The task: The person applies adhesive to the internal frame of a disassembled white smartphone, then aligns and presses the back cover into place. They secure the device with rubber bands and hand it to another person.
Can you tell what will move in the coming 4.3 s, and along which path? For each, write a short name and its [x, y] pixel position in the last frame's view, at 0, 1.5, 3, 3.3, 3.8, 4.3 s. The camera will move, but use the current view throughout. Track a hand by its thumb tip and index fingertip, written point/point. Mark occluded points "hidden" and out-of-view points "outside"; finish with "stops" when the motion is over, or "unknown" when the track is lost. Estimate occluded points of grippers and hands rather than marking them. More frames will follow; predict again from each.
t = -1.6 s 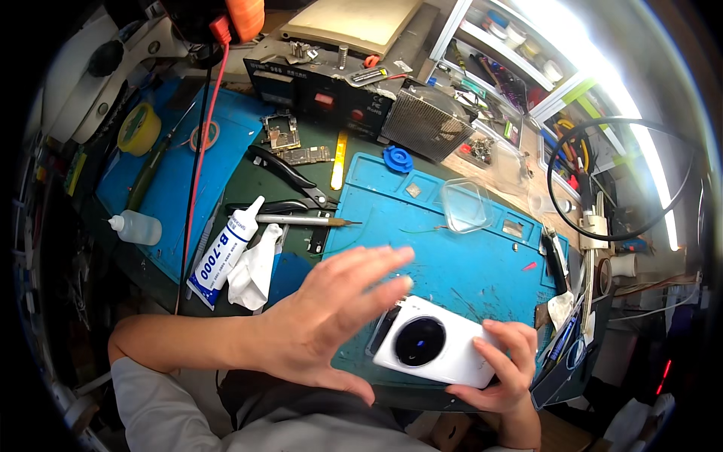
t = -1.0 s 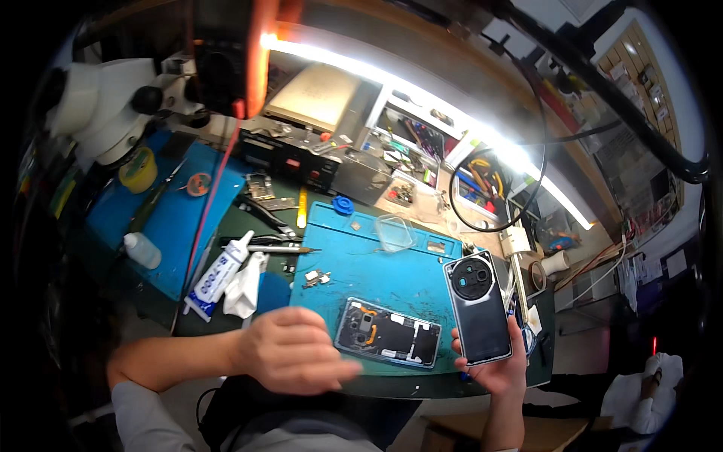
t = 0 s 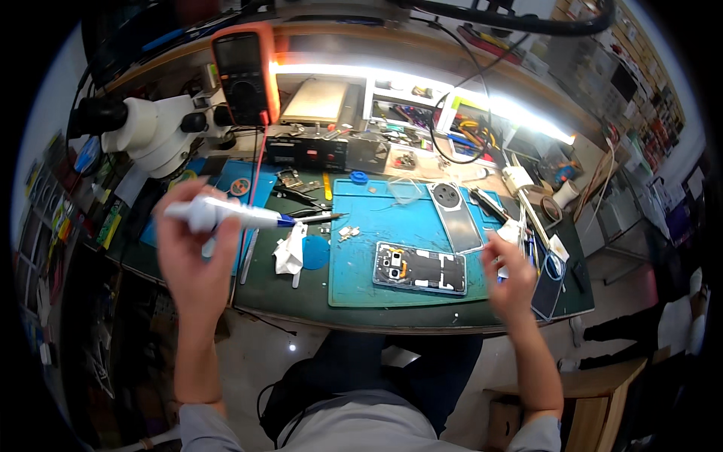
B-7000 glue tube: [229, 214] [460, 378] [503, 298] [504, 300] stops
small white glue cap: [175, 210] [413, 361] [270, 276] stops
left hand: [240, 220]/[209, 180] [404, 368]/[406, 363] [266, 277]/[268, 276] stops
right hand: [480, 255]/[488, 236] [464, 379]/[440, 357] [482, 297]/[481, 287] [483, 297]/[482, 287] [484, 297]/[484, 287] [495, 290]/[491, 281]

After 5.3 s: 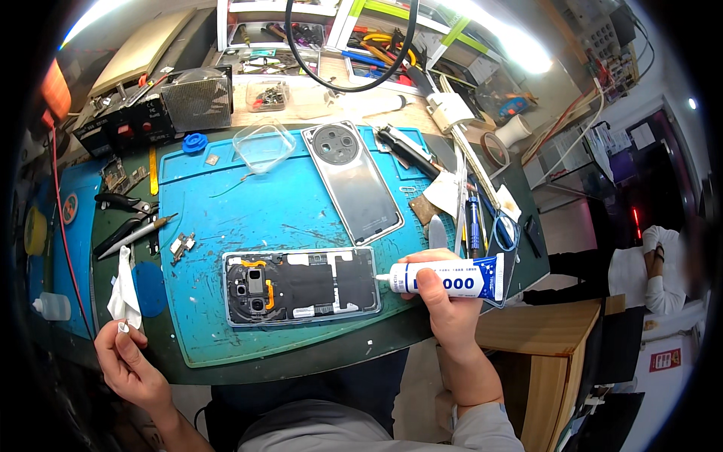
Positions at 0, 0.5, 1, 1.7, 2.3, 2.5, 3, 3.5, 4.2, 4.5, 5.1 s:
B-7000 glue tube: [444, 279] [445, 281] [440, 250] [435, 252] [438, 253] [438, 253] [456, 241] [587, 317] [274, 446] [353, 381] [352, 368]
small white glue cap: [123, 328] [123, 326] [125, 322] [125, 324] [124, 324] [124, 324] [126, 324] [137, 322] [144, 320] [146, 333] [144, 341]
left hand: [119, 334]/[122, 323] [119, 333]/[122, 323] [120, 328]/[124, 321] [121, 330]/[123, 321] [119, 329]/[123, 321] [119, 328]/[123, 321] [121, 329]/[124, 321] [134, 324]/[135, 320] [144, 322]/[142, 316] [147, 332]/[142, 324] [146, 342]/[142, 332]
right hand: [421, 272]/[412, 263] [422, 274]/[412, 266] [417, 246]/[411, 230] [410, 249]/[403, 233] [412, 248]/[405, 236] [412, 249]/[405, 237] [450, 231]/[431, 225] [585, 324]/[585, 305] outside/[244, 439] [313, 373]/[333, 339] [312, 359]/[334, 326]

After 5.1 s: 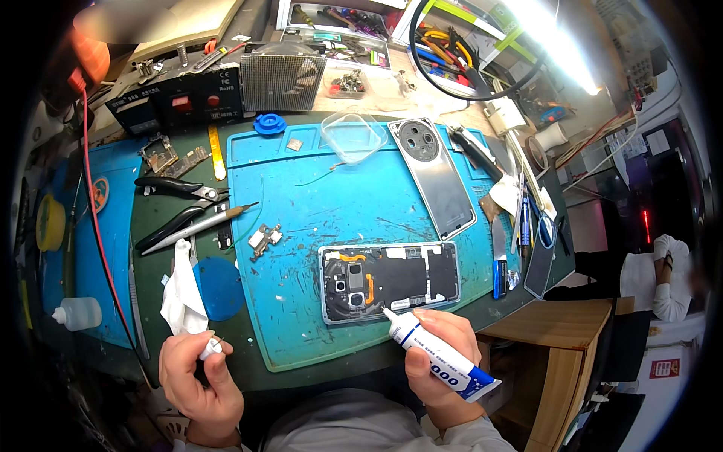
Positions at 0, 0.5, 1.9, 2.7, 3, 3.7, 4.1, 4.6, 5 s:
B-7000 glue tube: [441, 355] [439, 357] [409, 381] [395, 366] [397, 368] [396, 373] [394, 374] [479, 377] [497, 410]
small white glue cap: [210, 348] [209, 349] [203, 348] [217, 355] [216, 355] [215, 351] [214, 348] [216, 361] [230, 382]
left hand: [215, 350]/[205, 337] [215, 351]/[204, 336] [206, 356]/[199, 338] [227, 357]/[210, 343] [226, 358]/[211, 343] [223, 352]/[209, 340] [223, 348]/[209, 339] [227, 368]/[217, 354] [340, 399]/[335, 390]
right hand: [398, 349]/[425, 316] [396, 351]/[423, 321] [364, 392]/[386, 352] [349, 361]/[380, 327] [350, 361]/[381, 329] [355, 366]/[382, 337] [358, 362]/[383, 339] [500, 378]/[463, 376] [516, 406]/[494, 416]

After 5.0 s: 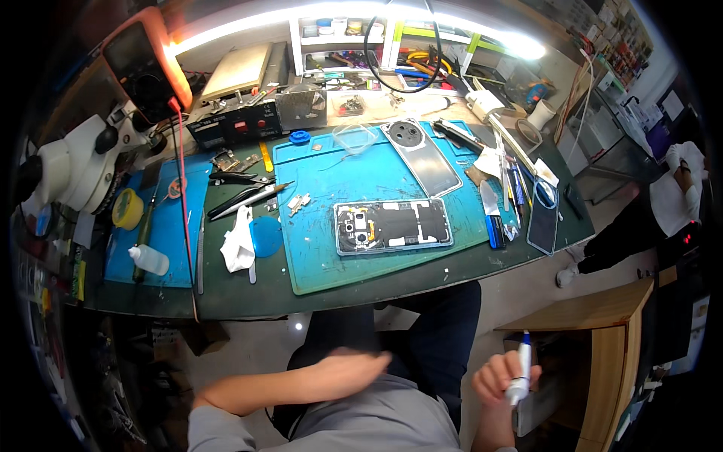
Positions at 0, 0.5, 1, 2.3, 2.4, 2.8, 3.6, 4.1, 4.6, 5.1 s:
B-7000 glue tube: [521, 372] [592, 294] [474, 138] [381, 168] [381, 169] [384, 160] [389, 143] [415, 128] [412, 158] [412, 160]
small white glue cap: [265, 307] [275, 336] [284, 360] [259, 273] stops
left hand: [369, 369]/[366, 363] [247, 393]/[247, 394] [289, 357]/[278, 350] [267, 273]/[256, 269] [268, 274]/[256, 269] unknown
right hand: [541, 367]/[517, 378] [596, 293]/[596, 282] [486, 127]/[471, 128] [368, 193]/[360, 185] [368, 196]/[360, 187] unknown

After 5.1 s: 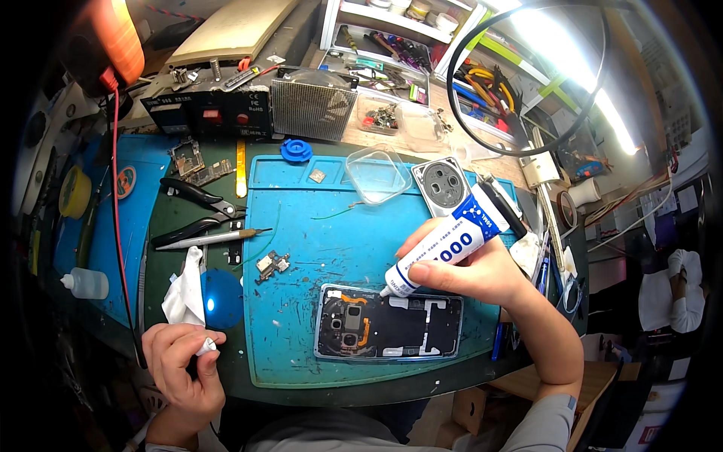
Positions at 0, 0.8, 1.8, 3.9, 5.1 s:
B-7000 glue tube: [445, 244] [619, 295] [419, 421] [432, 432] [316, 406]
small white glue cap: [207, 346] [216, 312] [383, 403] [392, 411] hidden
left hand: [213, 349]/[200, 338] [213, 338]/[204, 337] [407, 438]/[413, 426] [403, 430]/[410, 414] [293, 439]/[277, 433]
right hand: [413, 276]/[408, 257] [597, 225]/[571, 221] [432, 422]/[424, 413] [417, 441]/[434, 421] outside/[339, 426]

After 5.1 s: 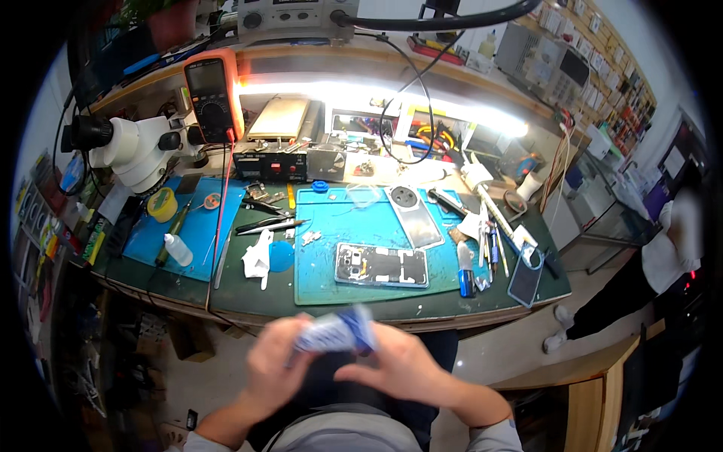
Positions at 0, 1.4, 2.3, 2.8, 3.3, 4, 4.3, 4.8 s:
white phone back cover: [415, 216] [402, 284] [400, 315] [391, 303] [418, 246] [385, 285] stops
B-7000 glue tube: [333, 332] [224, 242] stops
left hand: [315, 349]/[305, 319] [398, 301]/[405, 288] [362, 339]/[335, 257] [352, 327]/[332, 246] [347, 249]/[322, 178] [341, 296]/[337, 228] stops
right hand: [343, 374]/[349, 334] [410, 331]/[440, 270] [428, 345]/[421, 297] [417, 327]/[409, 283] [429, 265]/[428, 226] [410, 295]/[399, 262] stops

